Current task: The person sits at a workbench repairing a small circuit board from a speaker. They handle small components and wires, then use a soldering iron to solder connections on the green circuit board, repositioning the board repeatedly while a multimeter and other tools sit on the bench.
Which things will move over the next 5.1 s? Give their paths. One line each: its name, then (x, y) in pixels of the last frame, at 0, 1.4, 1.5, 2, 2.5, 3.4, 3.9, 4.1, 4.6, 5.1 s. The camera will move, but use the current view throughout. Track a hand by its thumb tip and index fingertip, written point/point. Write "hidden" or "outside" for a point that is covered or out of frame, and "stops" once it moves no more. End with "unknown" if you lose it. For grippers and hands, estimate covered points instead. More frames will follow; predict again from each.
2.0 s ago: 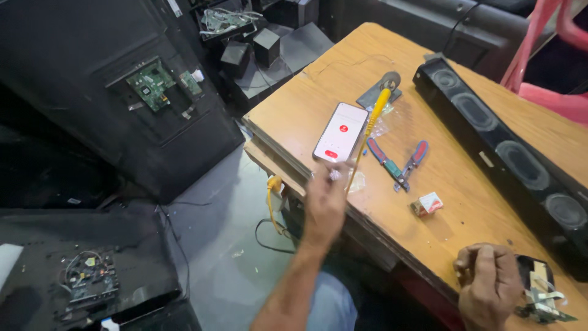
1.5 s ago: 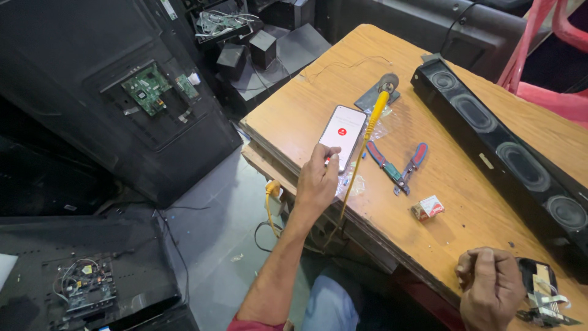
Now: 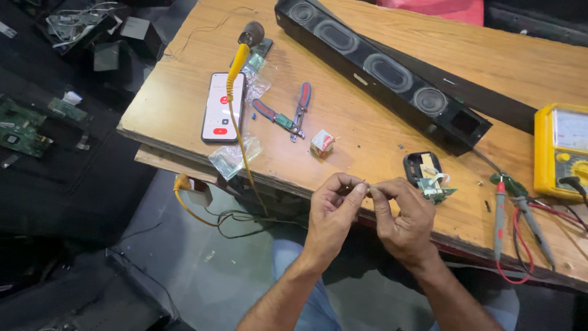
thin wire with small yellow component: (366, 187) (362, 179) (362, 179) (362, 181) (360, 169) (361, 169) (359, 165) (360, 166) (361, 167) (368, 180)
left hand: (362, 187)/(363, 188) (357, 179)/(358, 181) (358, 179)/(359, 181) (358, 178)/(360, 178) (358, 170)/(358, 171) (358, 169)/(359, 169) (356, 168)/(358, 168) (356, 168)/(359, 168) (356, 169)/(360, 168) (361, 180)/(361, 182)
right hand: (374, 189)/(376, 188) (369, 187)/(372, 179) (369, 188)/(373, 179) (369, 188)/(365, 184) (377, 186)/(369, 187) (369, 179)/(368, 175) (374, 178)/(374, 170) (365, 176)/(368, 169) (373, 173)/(373, 176) (382, 181)/(380, 171)

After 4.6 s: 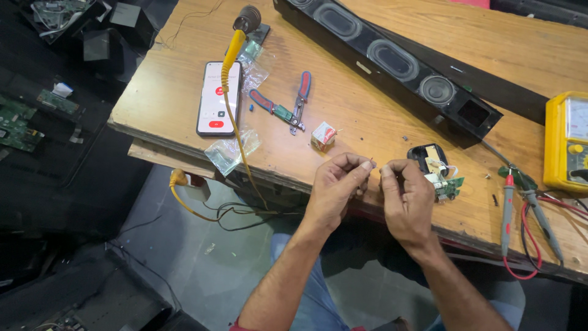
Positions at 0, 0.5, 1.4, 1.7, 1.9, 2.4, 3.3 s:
thin wire with small yellow component: (372, 164) (379, 178) (381, 181) stops
left hand: (367, 167)/(371, 165) (372, 178)/(373, 179) (377, 182)/(374, 184) (382, 186)/(378, 186) (380, 185)/(377, 185) stops
right hand: (385, 170)/(385, 173) (396, 179)/(394, 169) (391, 193)/(388, 179) (397, 191)/(394, 185) (411, 180)/(404, 179) (388, 183)/(389, 181) (388, 184)/(389, 180)

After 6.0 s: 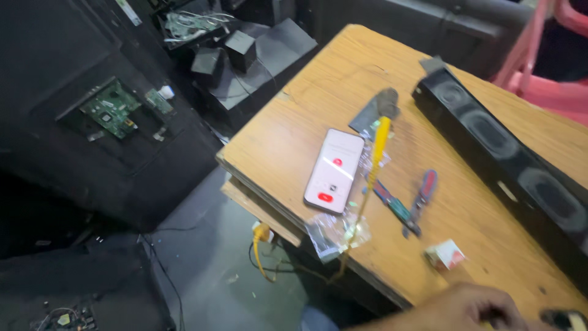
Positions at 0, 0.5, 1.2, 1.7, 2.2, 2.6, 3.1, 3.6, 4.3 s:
right hand: (526, 291)/(524, 292) outside outside outside outside outside outside outside outside

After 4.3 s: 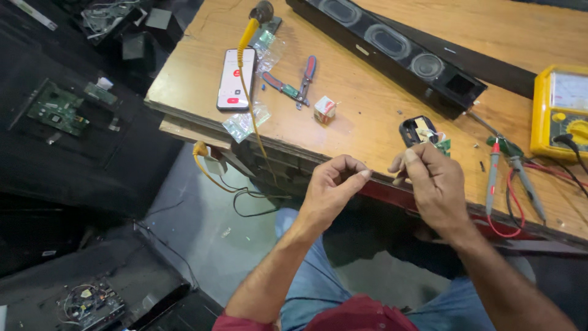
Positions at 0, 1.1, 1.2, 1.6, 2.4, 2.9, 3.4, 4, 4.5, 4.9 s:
yellow soldering iron: (252, 28) (252, 28) (252, 28) (252, 28) (252, 28) (289, 33) (409, 156) (403, 166) (398, 165) (397, 165)
thin wire with small yellow component: (370, 172) (362, 164) (344, 156) (302, 144) (246, 138) (251, 135) (334, 116) (340, 111) stops
left hand: (367, 173)/(366, 175) (354, 165)/(355, 165) (341, 157)/(342, 158) (299, 147)/(300, 147) (248, 142)/(247, 142) (251, 141)/(251, 136) (333, 119)/(334, 114) (341, 115)/(341, 108) stops
right hand: (406, 157)/(399, 167) (370, 162)/(371, 167) (367, 149)/(368, 162) (326, 121)/(322, 94) (271, 56)/(259, 24) (287, 48)/(282, 29) (417, 167)/(421, 156) (417, 172)/(417, 162) (410, 166)/(411, 160) (408, 166)/(409, 159)

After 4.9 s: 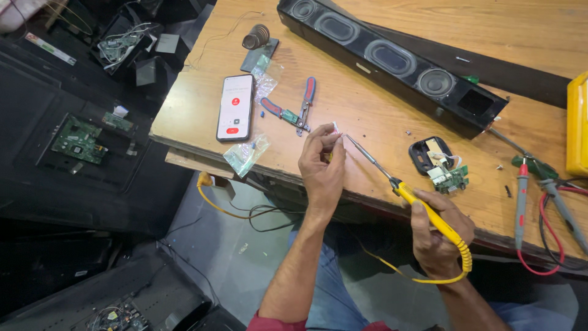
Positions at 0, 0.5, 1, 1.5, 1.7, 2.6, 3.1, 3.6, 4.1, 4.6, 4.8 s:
right hand: (418, 200)/(420, 191) (417, 200)/(419, 192) (418, 198)/(419, 191) (417, 199)/(418, 191) (415, 198)/(416, 188) (404, 202)/(411, 191) (406, 201)/(412, 190) (406, 202)/(414, 192) (405, 202)/(412, 190) (405, 202)/(412, 191) (418, 205)/(424, 195)

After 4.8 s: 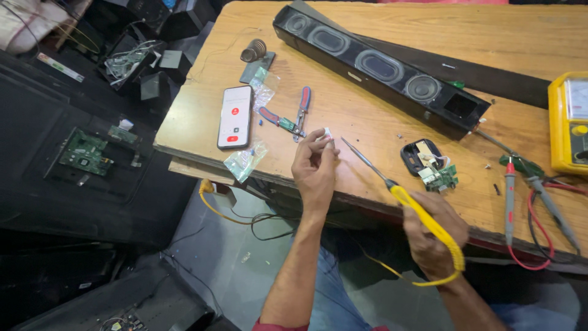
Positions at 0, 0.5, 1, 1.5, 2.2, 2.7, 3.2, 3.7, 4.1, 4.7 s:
yellow soldering iron: (401, 195) (438, 205) (449, 210) (450, 207) (449, 207) (449, 207) stops
thin wire with small yellow component: (330, 141) (349, 150) (372, 159) (378, 155) (379, 154) (378, 155) (375, 155) stops
left hand: (330, 144)/(330, 139) (347, 158)/(344, 154) (368, 167)/(367, 162) (376, 164)/(374, 158) (375, 162)/(375, 158) stops
right hand: (412, 205)/(417, 196) (470, 211)/(447, 202) (475, 210)/(453, 203) (473, 206)/(455, 201) (472, 206)/(455, 202) (472, 205)/(455, 201) (471, 206)/(454, 199) stops

